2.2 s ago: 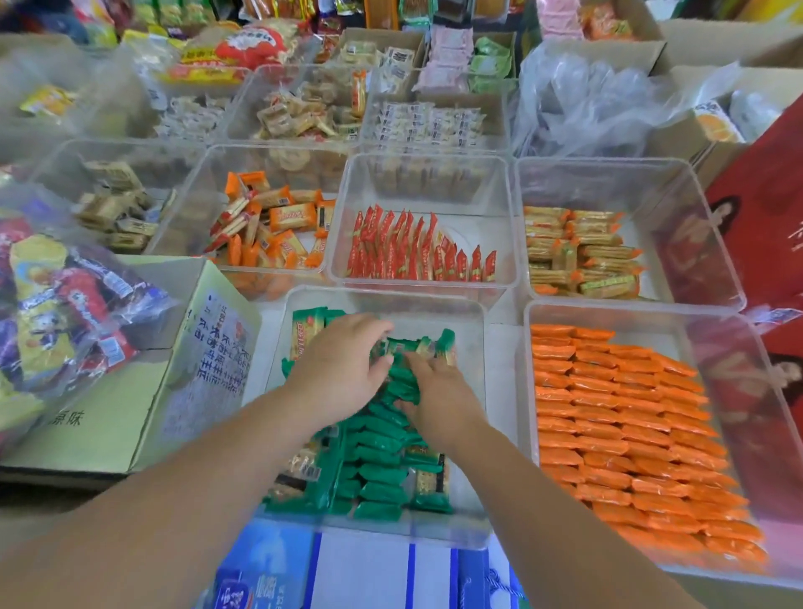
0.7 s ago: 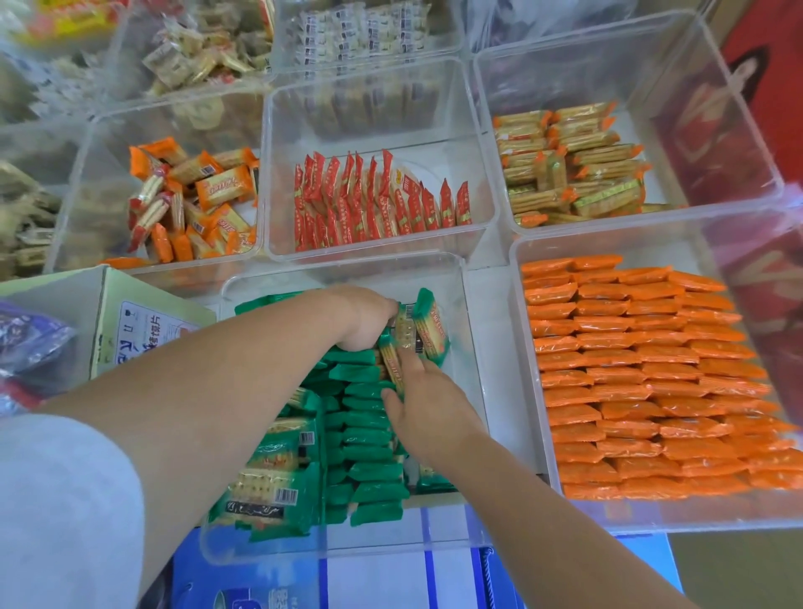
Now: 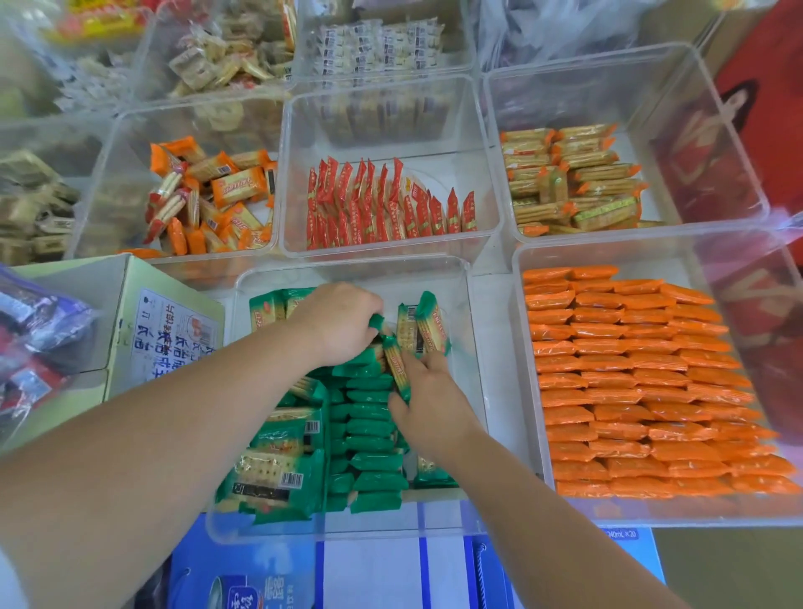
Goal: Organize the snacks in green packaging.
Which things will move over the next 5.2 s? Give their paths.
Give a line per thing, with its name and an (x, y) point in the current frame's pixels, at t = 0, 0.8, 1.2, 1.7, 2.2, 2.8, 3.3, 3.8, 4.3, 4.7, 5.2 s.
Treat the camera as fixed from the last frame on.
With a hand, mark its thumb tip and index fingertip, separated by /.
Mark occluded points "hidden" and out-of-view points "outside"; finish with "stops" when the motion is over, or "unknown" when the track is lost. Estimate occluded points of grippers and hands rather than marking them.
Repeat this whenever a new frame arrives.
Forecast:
green cracker packet: (395, 364) (406, 321) (379, 305) (381, 320) hidden hidden hidden hidden hidden hidden hidden
green cracker packet: (406, 329) (406, 329) (405, 329) (402, 330) (400, 330) (397, 334) (369, 305) (365, 308) (365, 308) (365, 308) hidden
green cracker packet: hidden hidden hidden hidden hidden hidden hidden (397, 331) (401, 335) (401, 305) (357, 290)
left hand: (373, 327)/(372, 319) (371, 371)/(366, 352) (345, 370)/(355, 364) (376, 372)/(374, 334) (373, 358)/(371, 314) (372, 366)/(369, 314) (370, 369)/(368, 315) (374, 370)/(364, 304) (371, 372)/(364, 307) (372, 372)/(363, 308) (365, 368)/(357, 317)
right hand: (392, 390)/(396, 358) (417, 332)/(418, 307) (392, 304)/(387, 292) (379, 320)/(372, 314) (425, 322)/(416, 321) (414, 320)/(401, 302) (378, 307)/(370, 291) (397, 293)/(395, 296) (409, 350)/(414, 320) (418, 309)/(408, 296) (364, 298)/(366, 288)

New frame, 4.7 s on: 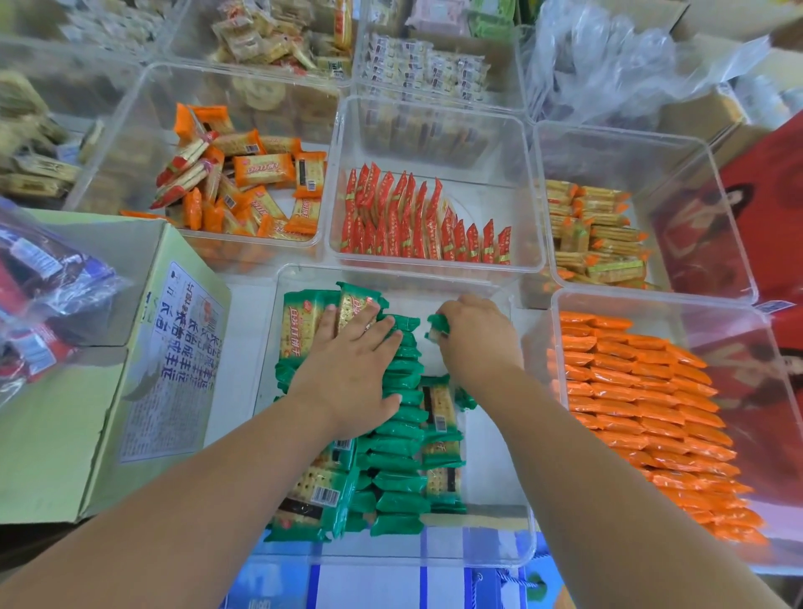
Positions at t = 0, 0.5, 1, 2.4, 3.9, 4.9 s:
green cracker packet: (439, 325) (402, 303) stops
small bunch of green cracker packets: (443, 478) (443, 478) (443, 478) (438, 473) (451, 454) (430, 513)
left hand: (405, 389)/(399, 321) (402, 384)/(394, 330) (325, 382)/(258, 323) (314, 424)/(270, 375) (351, 544)/(315, 448) (346, 540)/(317, 451)
right hand: (451, 331)/(441, 316) (402, 312)/(402, 302) (409, 295)/(406, 332) (434, 460)/(435, 431) (441, 443)/(446, 443) (440, 500)/(443, 482)

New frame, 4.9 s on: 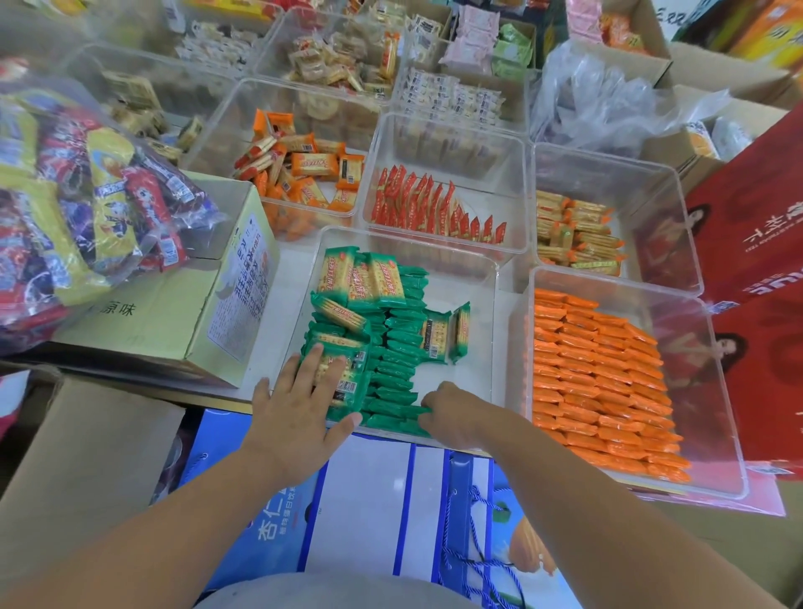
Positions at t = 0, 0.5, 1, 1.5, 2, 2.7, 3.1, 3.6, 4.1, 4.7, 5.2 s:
stack of green cracker packets: (339, 379) (342, 374) (348, 377) (438, 331) (450, 372) (426, 400) (422, 406) (422, 406) (422, 406) (422, 406) hidden
stack of green cracker packets: (336, 344) (336, 344) (336, 344) (336, 344) (336, 344) (336, 344) (352, 359) (343, 377) (333, 384) (348, 395) (387, 350)
left hand: (355, 409)/(339, 353) (347, 404)/(333, 328) (357, 406)/(349, 349) (449, 341)/(434, 309) (452, 386)/(467, 346) (423, 403)/(440, 373) (343, 383)/(353, 354) (341, 410)/(355, 330) (341, 393)/(344, 359) (341, 411)/(347, 383) (385, 379)/(384, 352)
right hand: (427, 411)/(431, 406) (463, 418)/(421, 391) (456, 421)/(427, 398) (453, 421)/(429, 412) (454, 419)/(433, 423) (456, 416)/(452, 423) (459, 416)/(438, 377) (459, 389)/(429, 377) (425, 390)/(430, 372) (438, 404)/(433, 370) (431, 402)/(433, 378)

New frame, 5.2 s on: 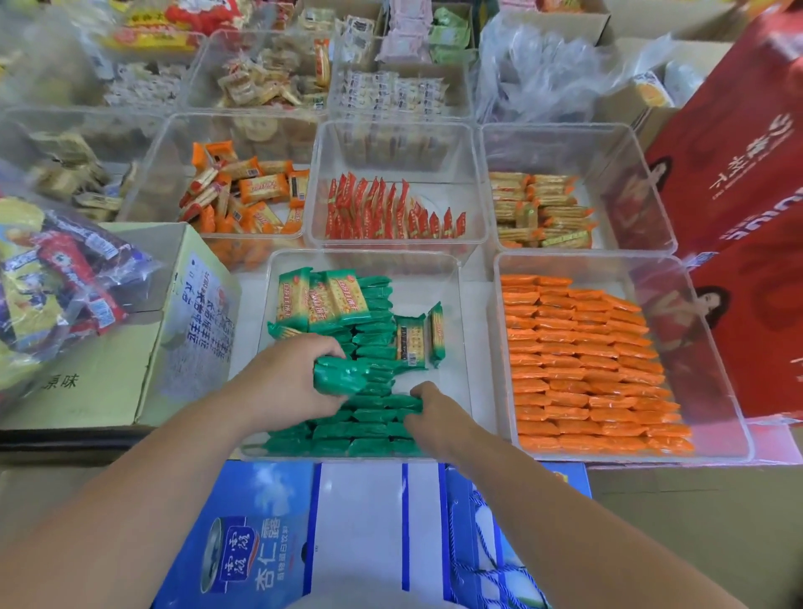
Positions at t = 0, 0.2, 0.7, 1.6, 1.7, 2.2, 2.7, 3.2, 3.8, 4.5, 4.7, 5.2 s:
green cracker packet: (437, 334) (437, 334) (437, 334) (437, 334) (437, 334) (437, 334) (437, 334) (437, 334) (441, 366) (440, 387) (439, 393) (433, 380)
green cracker packet: (410, 343) (410, 343) (410, 343) (410, 343) (410, 343) (410, 343) (416, 352) (413, 355) (412, 360) (413, 386) (411, 385) (421, 371)
stack of green cracker packets: (345, 375) (385, 334) (439, 350) (418, 378) (418, 376) (424, 376) (424, 374) (424, 374) (424, 374) (424, 374) (424, 374) hidden
left hand: (349, 405)/(346, 377) (396, 361)/(390, 326) (441, 374)/(434, 342) (414, 393)/(420, 362) (414, 392)/(417, 362) (413, 376)/(412, 371) (428, 332)/(433, 303) (440, 339)/(427, 320) (434, 356)/(434, 351) (431, 363)/(422, 375) (433, 360)/(427, 372) (415, 370)/(424, 351)
right hand: (412, 416)/(413, 389) (413, 416)/(419, 384) (408, 418)/(412, 410) (406, 413)/(425, 383) (403, 406)/(428, 377) (430, 383)/(437, 346) (442, 382)/(443, 356) (442, 384)/(440, 367) (444, 382)/(439, 379) (443, 392)/(443, 367) (433, 390)/(433, 383) (434, 386)/(434, 393)

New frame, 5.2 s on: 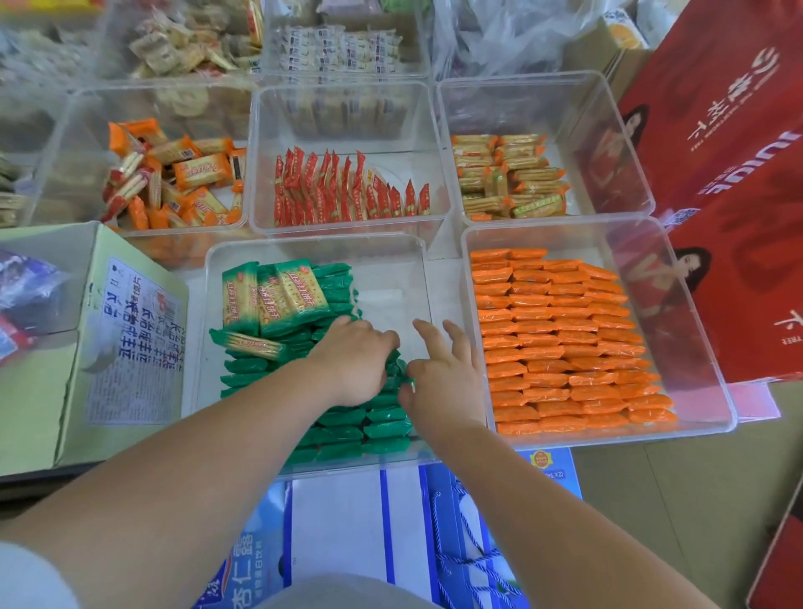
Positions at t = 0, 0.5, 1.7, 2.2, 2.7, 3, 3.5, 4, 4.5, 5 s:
green cracker packet: (404, 374) (409, 363) (364, 345) (364, 344) hidden hidden hidden hidden hidden hidden
green cracker packet: (248, 344) (248, 344) (264, 357) hidden hidden hidden hidden hidden hidden hidden
green cracker packet: (240, 298) (240, 298) (240, 298) (261, 286) (274, 286) (259, 298) (268, 311) (279, 342) (272, 351) (282, 357)
green cracker packet: (274, 300) (274, 300) (274, 300) (282, 295) (292, 290) (294, 297) (296, 302) (351, 310) (368, 309) (370, 327)
green cracker packet: (302, 290) (302, 290) (302, 290) (302, 290) (320, 291) (321, 290) (305, 298) (352, 300) (368, 301) (366, 317)
left hand: (384, 364)/(392, 342) (383, 383)/(381, 343) (256, 377)/(260, 348) (274, 285)/(263, 303) (296, 296)/(236, 271) (284, 310)/(259, 291) (288, 306)/(261, 289) (299, 345)/(279, 307) (272, 345)/(249, 313) (282, 357)/(263, 324)
right hand: (405, 381)/(406, 387) (421, 361)/(426, 366) (362, 361)/(369, 330) (359, 365)/(368, 332) (359, 343)/(368, 319) (322, 294)/(343, 284) (300, 312)/(317, 291) (336, 331)/(340, 294) (366, 314)/(367, 293) (376, 329)/(377, 326)

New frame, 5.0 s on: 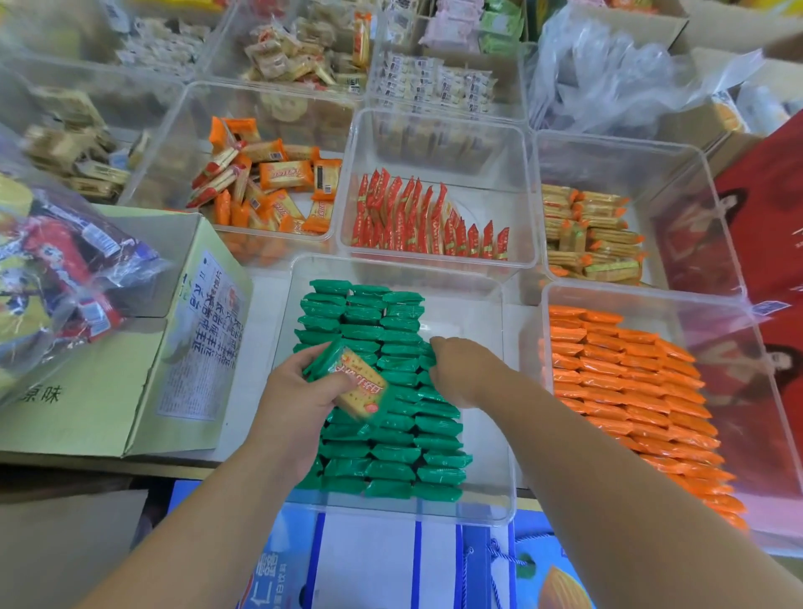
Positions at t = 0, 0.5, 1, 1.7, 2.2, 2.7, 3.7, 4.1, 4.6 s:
green cracker packet: (351, 382) (435, 307) (450, 326) (449, 332) (435, 344) (434, 339) stops
left hand: (353, 382)/(338, 344) (436, 317)/(437, 272) (448, 336)/(458, 311) (451, 353)/(448, 311) (306, 372)/(260, 315) (276, 372)/(269, 327) (276, 370)/(269, 330) (278, 371)/(270, 329) (276, 379)/(270, 330)
right hand: (438, 367)/(438, 362) (447, 370)/(437, 337) (454, 372)/(448, 370) (454, 376)/(460, 323) (439, 362)/(436, 315) (448, 320)/(440, 310) (423, 307)/(417, 339) (420, 313)/(415, 333) (414, 288)/(413, 302)

